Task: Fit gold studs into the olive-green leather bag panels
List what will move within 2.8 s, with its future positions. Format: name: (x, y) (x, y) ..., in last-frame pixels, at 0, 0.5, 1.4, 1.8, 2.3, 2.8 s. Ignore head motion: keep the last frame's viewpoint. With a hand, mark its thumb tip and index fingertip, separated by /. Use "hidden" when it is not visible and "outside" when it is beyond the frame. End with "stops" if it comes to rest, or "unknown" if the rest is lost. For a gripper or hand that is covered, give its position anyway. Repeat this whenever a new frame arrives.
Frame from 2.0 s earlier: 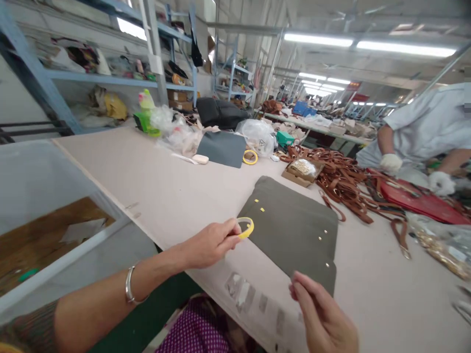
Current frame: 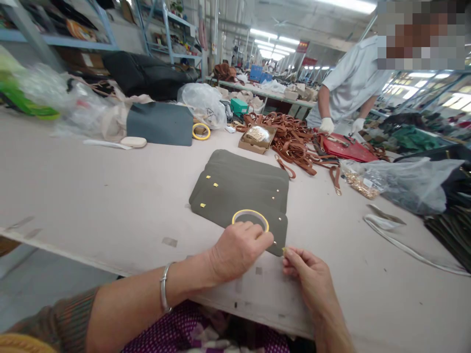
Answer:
yellow tape roll: (250, 225) (240, 222) (239, 221) (239, 222) (239, 232) (247, 230)
olive-green leather panel: (239, 212) (239, 212) (239, 212) (235, 221) (235, 217) (235, 217)
left hand: (265, 245)/(263, 248) (250, 241)/(248, 243) (247, 241)/(247, 242) (248, 239)/(253, 240) (251, 249)/(262, 231) (261, 240)/(260, 248)
right hand: (283, 249)/(282, 253) (273, 241)/(274, 249) (274, 241)/(270, 245) (269, 250)/(267, 258) (262, 251)/(254, 248) (272, 247)/(266, 248)

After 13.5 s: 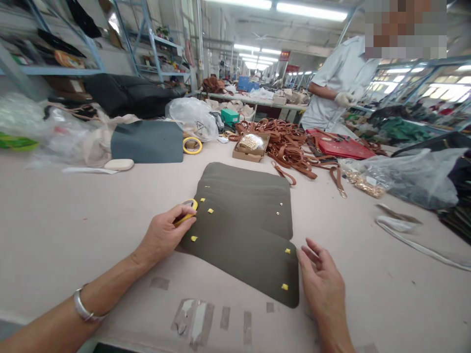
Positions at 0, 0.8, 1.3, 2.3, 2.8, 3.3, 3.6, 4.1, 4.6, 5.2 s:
yellow tape roll: (186, 211) (250, 270) (252, 285) (244, 229) (243, 227) (242, 226) (241, 224) (251, 230) (254, 229) (255, 228)
olive-green leather panel: (239, 254) (229, 269) stops
left hand: (194, 219)/(194, 216) (260, 293)/(274, 265) (269, 311)/(283, 295) (259, 244)/(257, 248) (257, 245)/(254, 248) (256, 240)/(255, 243) (256, 236)/(256, 239) (267, 246)/(278, 227) (268, 241)/(270, 243) (270, 247)/(267, 249)
right hand: (300, 248)/(306, 240) (284, 305)/(270, 289) (284, 317)/(273, 321) (282, 238)/(283, 242) (277, 238)/(279, 245) (280, 243)/(276, 246) (278, 238)/(277, 243) (280, 245)/(273, 238) (281, 245)/(274, 245) (284, 230)/(283, 233)

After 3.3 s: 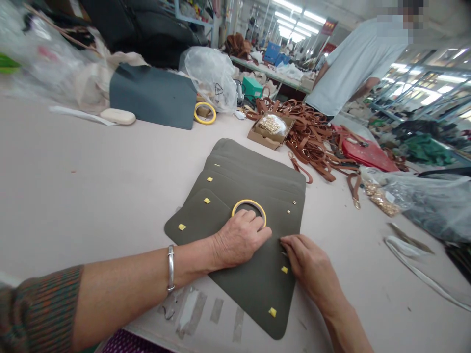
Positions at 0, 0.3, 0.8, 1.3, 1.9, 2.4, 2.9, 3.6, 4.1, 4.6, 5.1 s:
yellow tape roll: (249, 216) (249, 214) (262, 226) (264, 225) (263, 221) (261, 220) (257, 221) (273, 215) (272, 213) (268, 208) (266, 209)
left hand: (262, 235)/(260, 237) (264, 232)/(262, 234) (278, 248)/(296, 231) (279, 241)/(279, 244) (275, 245)/(271, 246) (274, 243)/(271, 244) (268, 242)/(270, 243) (286, 234)/(300, 218) (285, 231)/(287, 234) (282, 229)/(278, 232) (280, 230)/(275, 231)
right hand: (287, 244)/(280, 244) (285, 237)/(281, 241) (292, 250)/(285, 240) (294, 250)/(284, 248) (294, 232)/(290, 232) (295, 230)/(297, 224) (290, 228)/(284, 228) (294, 238)/(287, 230) (299, 237)/(291, 237) (301, 225)/(297, 229) (291, 225)/(289, 227)

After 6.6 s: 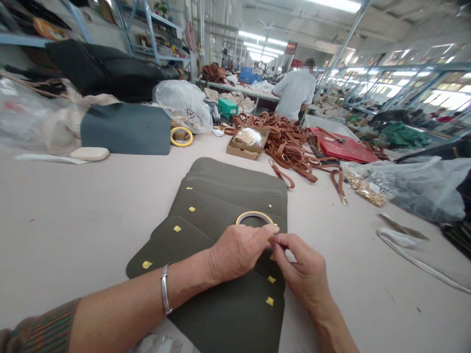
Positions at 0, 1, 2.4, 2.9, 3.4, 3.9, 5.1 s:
yellow tape roll: (255, 225) (247, 221) (246, 217) (250, 222) (250, 219) (239, 215) (240, 220)
left hand: (269, 244)/(276, 231) (262, 241)/(260, 244) (255, 234)/(262, 233) (263, 239)/(271, 225) (263, 235)/(261, 240) (255, 232)/(255, 231) (252, 238)/(254, 237)
right hand: (278, 244)/(269, 244) (274, 225)/(274, 230) (271, 243)/(269, 252) (271, 240)/(264, 239) (272, 231)/(272, 238) (275, 236)/(277, 241) (270, 255)/(269, 259)

